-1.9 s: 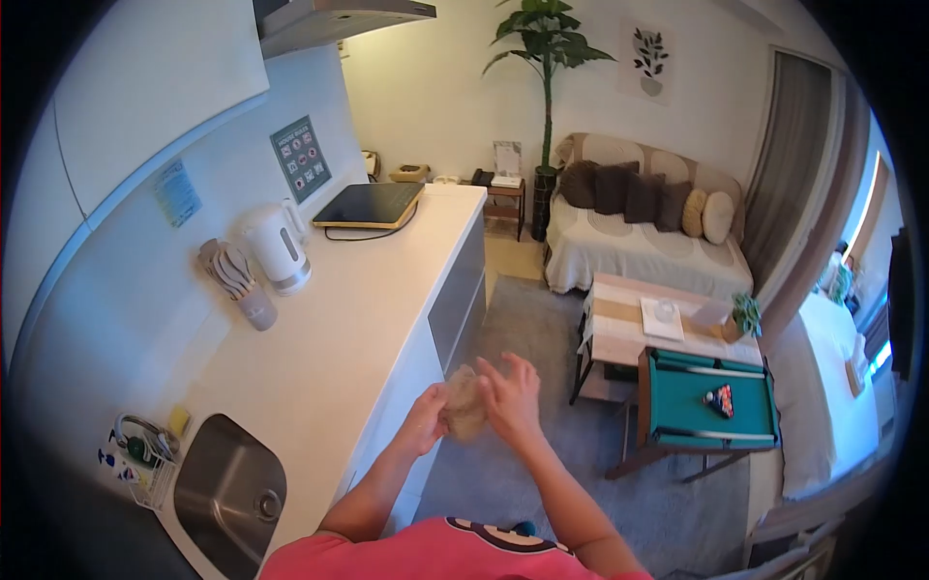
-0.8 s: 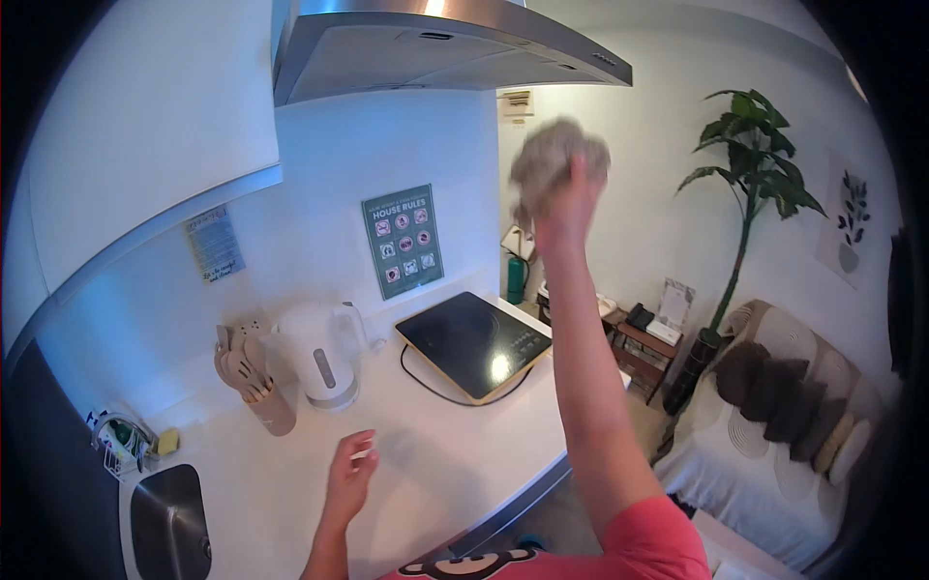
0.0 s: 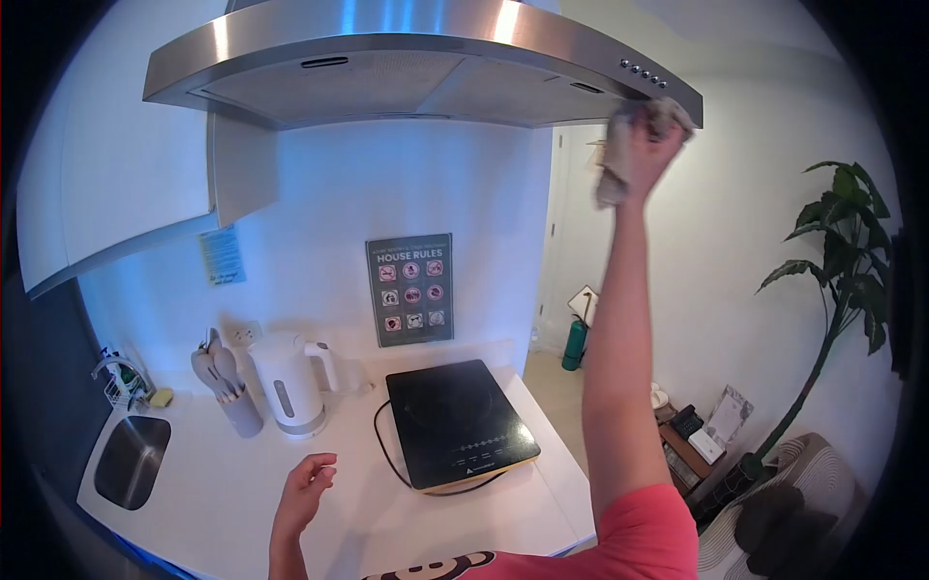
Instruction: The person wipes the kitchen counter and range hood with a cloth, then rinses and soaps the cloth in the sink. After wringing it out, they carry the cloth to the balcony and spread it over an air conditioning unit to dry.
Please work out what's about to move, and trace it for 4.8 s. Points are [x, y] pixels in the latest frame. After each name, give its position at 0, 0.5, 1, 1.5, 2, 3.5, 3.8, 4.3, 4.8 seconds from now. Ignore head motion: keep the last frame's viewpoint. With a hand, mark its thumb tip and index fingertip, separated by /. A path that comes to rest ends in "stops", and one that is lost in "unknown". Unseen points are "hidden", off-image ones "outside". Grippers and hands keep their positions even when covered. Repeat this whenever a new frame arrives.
beige woven cloth: [636, 138] [642, 147] [517, 149] [277, 168] [44, 347] hidden hidden hidden hidden
left hand: [333, 471]/[335, 460] [325, 495]/[328, 488] [340, 494]/[342, 488] [328, 547]/[328, 538] outside unknown
right hand: [635, 109]/[659, 109] [653, 133]/[671, 138] [538, 132]/[534, 129] [288, 142]/[297, 134] unknown

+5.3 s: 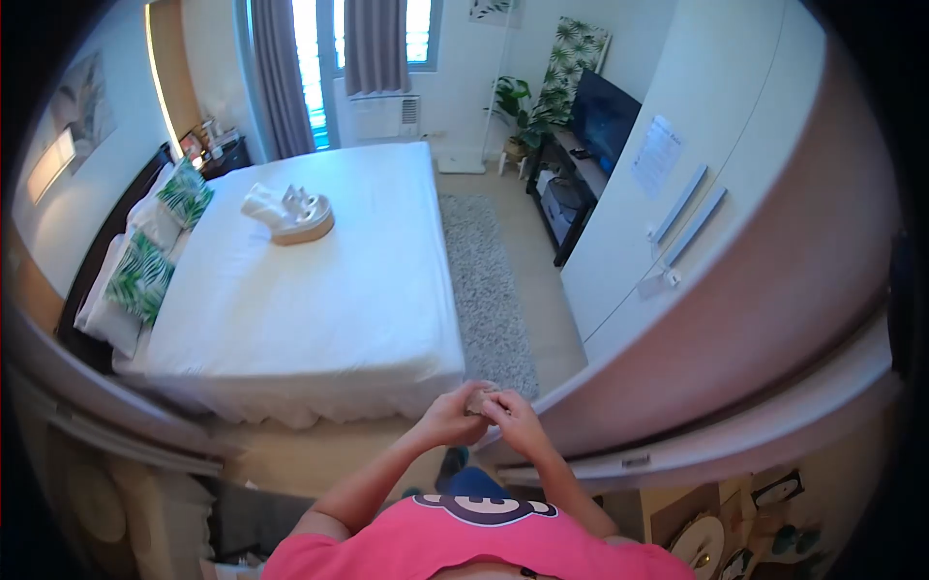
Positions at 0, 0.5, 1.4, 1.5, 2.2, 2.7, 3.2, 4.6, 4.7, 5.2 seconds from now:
beige woven cloth: [480, 402] [539, 297] [555, 158] [546, 154] [488, 101] [464, 77] [430, 69] [316, 74] stops
glass door with lever handle: [312, 72] [312, 72] [312, 72] [312, 72] [312, 72] [312, 72] [312, 72] [304, 59] [302, 59] [293, 60]
long mauve curtain: [279, 80] [279, 80] [279, 80] [279, 80] [279, 80] [279, 80] [279, 80] [278, 68] [265, 69] [240, 76]
left hand: [487, 415]/[487, 385] [536, 293]/[544, 286] [551, 154]/[560, 153] [542, 148]/[549, 146] [485, 102]/[486, 100] [462, 76]/[462, 76] [433, 69]/[430, 67] [296, 78]/[290, 81] [285, 80]/[280, 83] [260, 82]/[255, 84]
right hand: [486, 403]/[484, 399] [584, 329]/[577, 329] [556, 164]/[558, 164] [550, 159]/[551, 162] [499, 99]/[497, 100] [474, 81]/[475, 80] [432, 68]/[429, 70] [316, 69]/[316, 73] stops

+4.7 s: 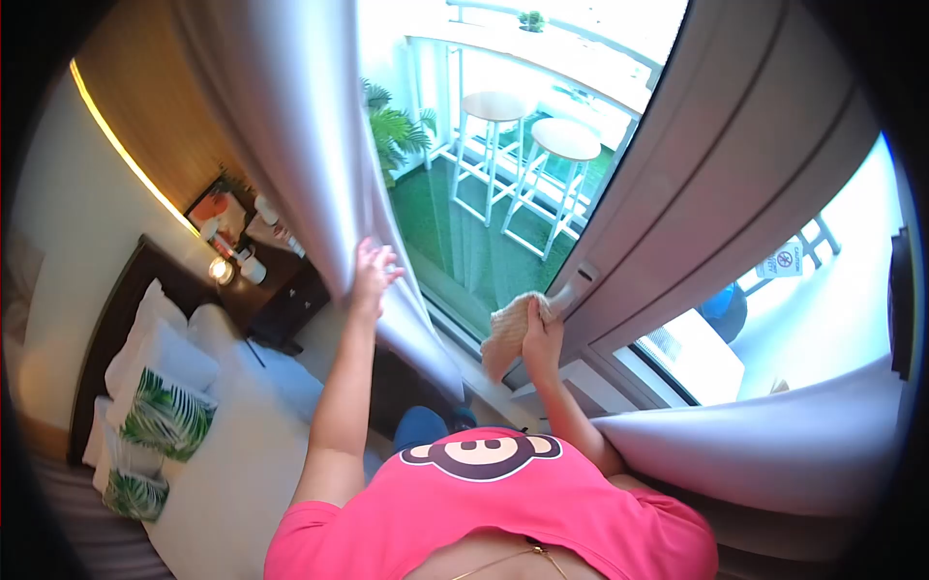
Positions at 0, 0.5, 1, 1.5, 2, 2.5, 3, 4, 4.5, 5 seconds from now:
beige woven cloth: [509, 332] [509, 281] [563, 231] [583, 172] [643, 191] [693, 250] [743, 322] [725, 403] [717, 403] [717, 403]
glass door with lever handle: [501, 174] [457, 128] [453, 130] [497, 112] [607, 88] stops
long mauve curtain: [305, 159] [235, 144] [236, 136] [357, 182] hidden hidden hidden hidden hidden [369, 219]
left hand: [386, 250]/[372, 238] [301, 192]/[291, 187] [301, 159]/[282, 162] [301, 112]/[271, 126] [645, 183]/[658, 170] [706, 230]/[708, 233] [747, 299]/[750, 305] [718, 357]/[719, 368] [663, 305]/[671, 313] [558, 234]/[563, 232]
right hand: [533, 304]/[527, 305] [558, 266]/[549, 261] [602, 207]/[597, 210] [611, 149]/[603, 157] [638, 190]/[642, 191] [702, 267]/[711, 279] [756, 346]/[754, 353] [691, 415]/[695, 421] [645, 304]/[647, 309] [526, 308]/[531, 323]

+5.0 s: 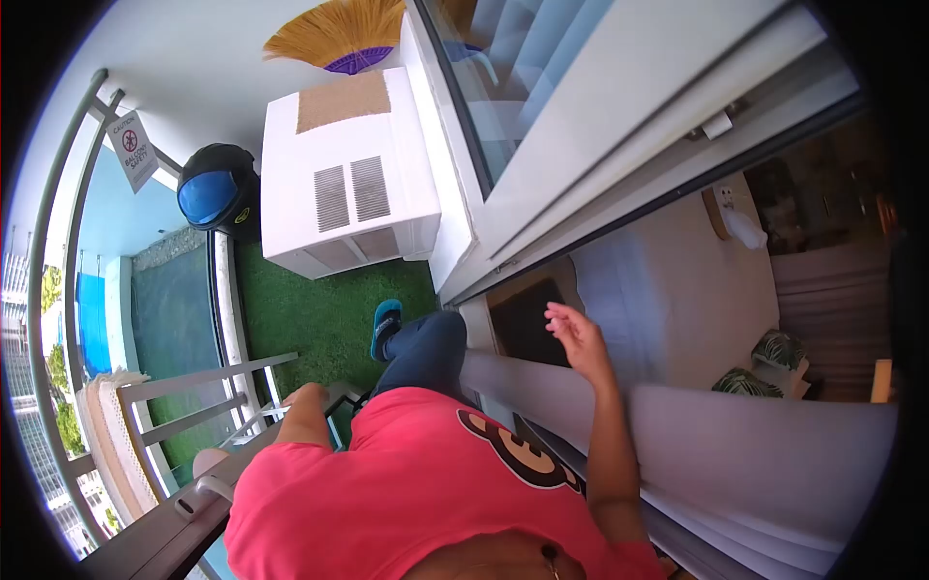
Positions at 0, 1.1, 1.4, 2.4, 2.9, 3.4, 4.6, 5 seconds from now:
glass door with lever handle: [203, 539] [363, 413] [363, 411] [369, 421] outside [552, 506] [646, 456] [640, 445]
long mauve curtain: [711, 449] [719, 490] [657, 417] hidden hidden [794, 476] stops
left hand: [325, 402]/[313, 401] [338, 374]/[313, 357] [331, 404]/[304, 377] [320, 373]/[289, 372] [359, 344]/[329, 348] [515, 318]/[502, 320] [610, 302]/[602, 308] [814, 335]/[808, 319]
right hand: [555, 322]/[550, 306] [706, 405]/[702, 409] [707, 407]/[702, 411] [694, 264]/[689, 250] [632, 267]/[614, 255] [652, 266]/[628, 263] [602, 302]/[585, 285] [604, 301]/[592, 276]

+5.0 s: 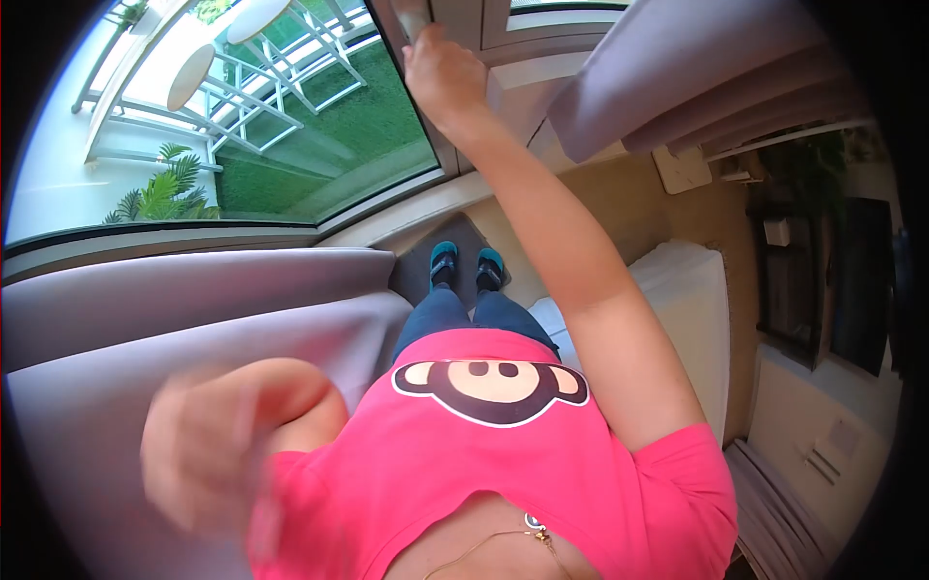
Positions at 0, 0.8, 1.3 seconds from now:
glass door with lever handle: [254, 116] [335, 148] hidden
long mauve curtain: [145, 341] [219, 290] hidden
left hand: [273, 445]/[287, 350] [78, 300]/[74, 227] unknown

